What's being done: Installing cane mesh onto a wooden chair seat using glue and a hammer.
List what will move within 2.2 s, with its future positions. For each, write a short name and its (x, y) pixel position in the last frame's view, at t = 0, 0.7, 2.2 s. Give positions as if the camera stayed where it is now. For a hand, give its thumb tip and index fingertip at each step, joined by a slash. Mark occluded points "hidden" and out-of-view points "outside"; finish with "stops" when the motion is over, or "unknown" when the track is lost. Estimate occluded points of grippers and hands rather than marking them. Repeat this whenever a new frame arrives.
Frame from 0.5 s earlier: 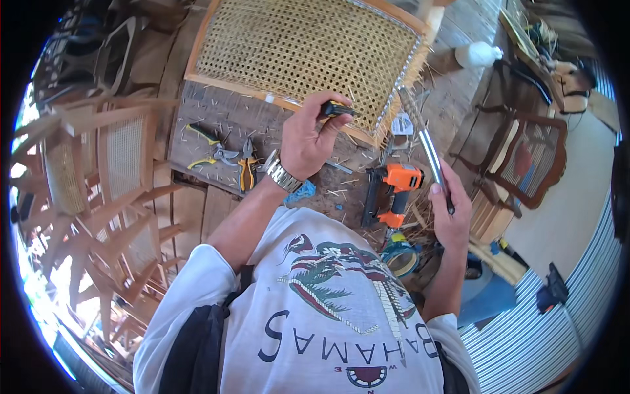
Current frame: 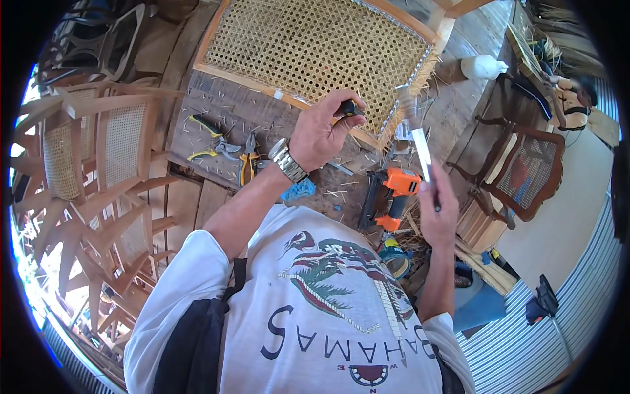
hammer with metal shaft: (421, 146) (432, 144) (414, 126)
black and yellow handled chisel: (348, 108) (343, 100) (321, 86)
left hand: (358, 120)/(355, 100) (356, 114)/(353, 96) (326, 89)/(321, 74)
right hand: (423, 187)/(428, 161) (437, 180)/(444, 156) (421, 166)/(426, 142)

